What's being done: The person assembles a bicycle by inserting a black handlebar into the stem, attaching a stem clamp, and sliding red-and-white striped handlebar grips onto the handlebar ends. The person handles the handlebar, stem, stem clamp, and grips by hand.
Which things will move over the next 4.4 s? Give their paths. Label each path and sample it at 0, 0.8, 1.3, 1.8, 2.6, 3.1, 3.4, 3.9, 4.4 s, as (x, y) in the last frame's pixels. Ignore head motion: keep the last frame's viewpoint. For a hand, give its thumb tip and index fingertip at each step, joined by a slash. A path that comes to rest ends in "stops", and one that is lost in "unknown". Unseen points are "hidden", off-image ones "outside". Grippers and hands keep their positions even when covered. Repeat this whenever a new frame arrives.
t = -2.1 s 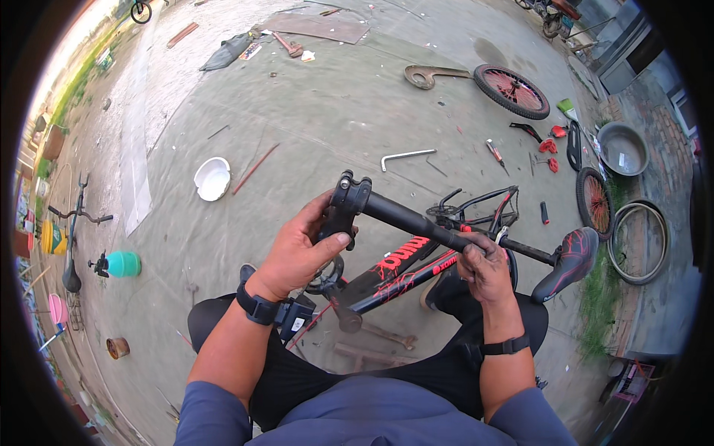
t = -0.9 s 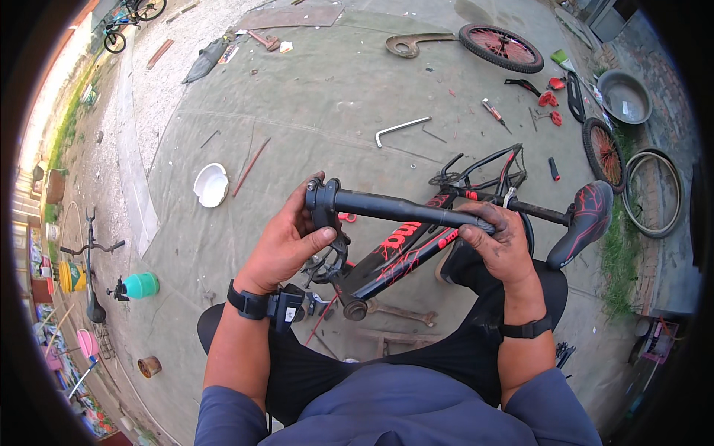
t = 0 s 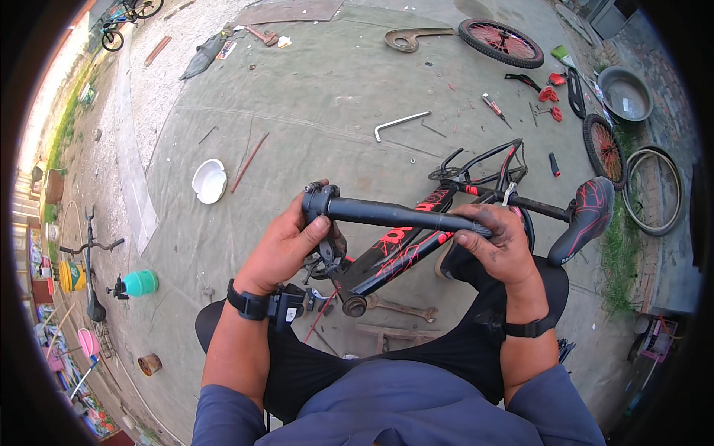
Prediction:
black stem clamp: (321, 215) (336, 207) (385, 228) (384, 225) (340, 212) (341, 213) (343, 223) (340, 235) (337, 236)
left hand: (330, 220)/(328, 187) (330, 210)/(336, 180) (386, 253)/(382, 197) (380, 249)/(381, 197) (324, 224)/(333, 175) (325, 222)/(335, 172) (312, 201)/(342, 180) (312, 211)/(345, 186) (310, 201)/(341, 190)
right hand: (457, 237)/(452, 215) (455, 226)/(449, 213) (462, 234)/(440, 223) (460, 232)/(438, 224) (463, 224)/(441, 219) (468, 221)/(443, 222) (466, 221)/(443, 222) stops

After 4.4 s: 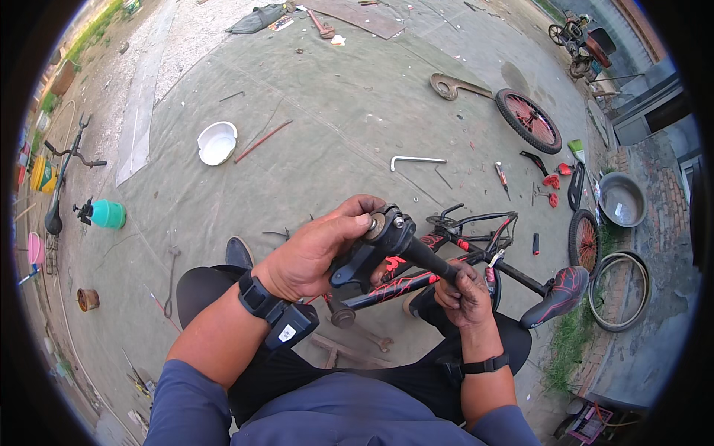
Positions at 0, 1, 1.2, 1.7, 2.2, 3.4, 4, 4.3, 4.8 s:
black stem tube: (418, 252) (413, 243) (413, 242) (410, 241) (409, 239) (427, 230) (412, 237) (407, 244) (401, 250)
black stem clamp: (371, 250) (362, 219) (352, 215) (343, 214) (340, 210) (284, 192) (280, 192) stops
left hand: (365, 210)/(384, 209) (373, 238)/(376, 197) (364, 226)/(366, 190) (365, 216)/(363, 195) (361, 208)/(358, 190) (280, 204)/(278, 177) (352, 197)/(361, 186) (355, 225)/(366, 204) (356, 228)/(359, 213)
right hand: (466, 275)/(446, 267) (464, 270)/(444, 266) (463, 270)/(444, 265) (462, 269)/(448, 262) (461, 269)/(447, 262) (480, 267)/(462, 261) (464, 269)/(451, 262) (465, 274)/(450, 266) (452, 274)/(438, 267)

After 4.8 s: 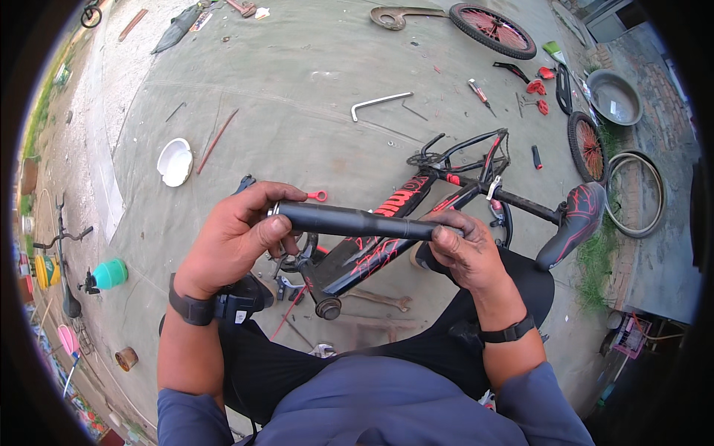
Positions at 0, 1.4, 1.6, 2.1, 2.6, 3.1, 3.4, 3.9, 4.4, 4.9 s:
black stem tube: (359, 223) (342, 212) (333, 200) (291, 271) (270, 312) (260, 325) (265, 343) (299, 364) (353, 376) (370, 376)
left hand: (289, 219)/(297, 195) (246, 189)/(263, 174) (245, 191)/(260, 148) (302, 293)/(292, 238) (298, 326)/(272, 295) (296, 340)/(270, 314) (305, 350)/(279, 328) (324, 351)/(313, 344) (333, 358)/(349, 351) (351, 365)/(365, 359)
right hand: (433, 232)/(417, 225) (420, 242)/(409, 212) (425, 240)/(406, 211) (380, 292)/(358, 262) (348, 331)/(333, 296) (337, 336)/(323, 312) (332, 336)/(320, 315) (334, 323)/(322, 309) (339, 318)/(324, 307) (346, 317)/(334, 309)

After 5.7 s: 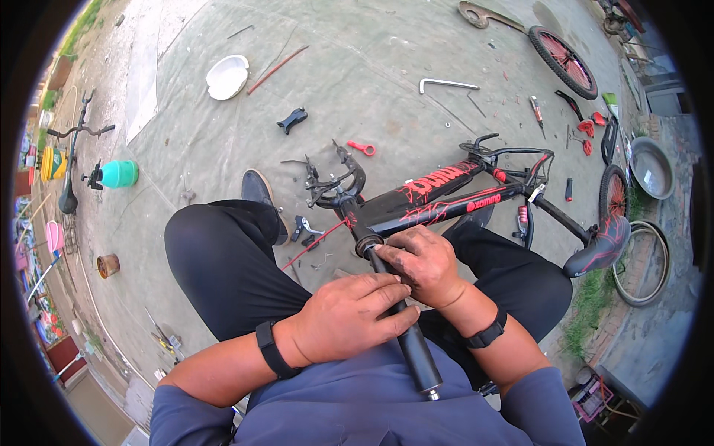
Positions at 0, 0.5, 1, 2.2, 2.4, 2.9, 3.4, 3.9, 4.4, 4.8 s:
black stem tube: (408, 334) (406, 337) (402, 336) (349, 333) (346, 331) (341, 327) (361, 330) (369, 331) (376, 331) (374, 327)
left hand: (395, 318)/(411, 312) (394, 320)/(411, 312) (385, 317)/(408, 303) (357, 312)/(375, 296) (358, 310)/(370, 296) (356, 307)/(364, 297) (363, 313)/(375, 302) (366, 313)/(380, 304) (370, 308)/(384, 300) (367, 301)/(384, 292)
right hand: (387, 267)/(375, 249) (388, 270)/(377, 253) (385, 269)/(376, 253) (381, 270)/(380, 249) (379, 270)/(380, 248) (375, 268)/(366, 232) (375, 264)/(361, 229) stops

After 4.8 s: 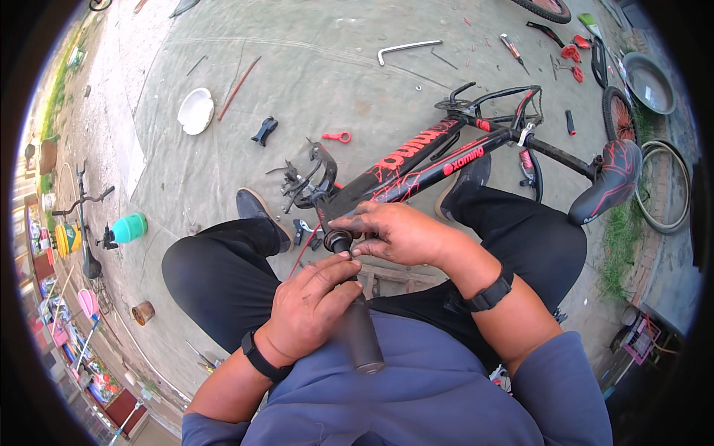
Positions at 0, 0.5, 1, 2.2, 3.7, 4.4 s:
black stem tube: (357, 321) (361, 288) (358, 269) (363, 244) (317, 52) (314, 41)
black and red bicycle frame: (431, 166) (431, 165) (430, 166) (431, 164) (429, 68) (428, 66)
left hand: (347, 295)/(357, 284) (343, 267)/(354, 253) (333, 256)/(332, 228) (330, 230)/(338, 199) (306, 102)/(296, 84) (304, 96)/(287, 61)
right hand: (357, 253)/(329, 225) (364, 259)/(333, 218) (370, 267)/(345, 229) (368, 236)/(344, 221) (291, 85)/(301, 61) (291, 76)/(292, 47)

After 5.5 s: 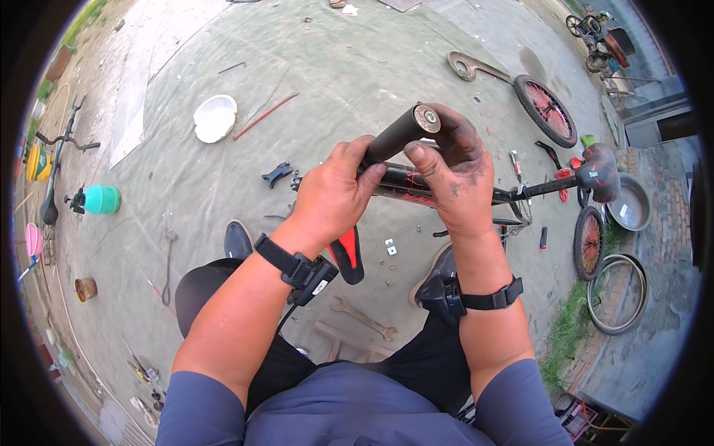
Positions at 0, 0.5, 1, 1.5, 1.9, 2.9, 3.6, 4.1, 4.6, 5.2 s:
right hand: (402, 149)/(423, 106) (422, 130)/(432, 101) (428, 130)/(438, 103) (425, 130)/(432, 104) (434, 125)/(426, 100) (417, 133)/(420, 99) (414, 132)/(417, 102) (424, 127)/(427, 96) (426, 124)/(428, 94) (432, 119)/(429, 91)

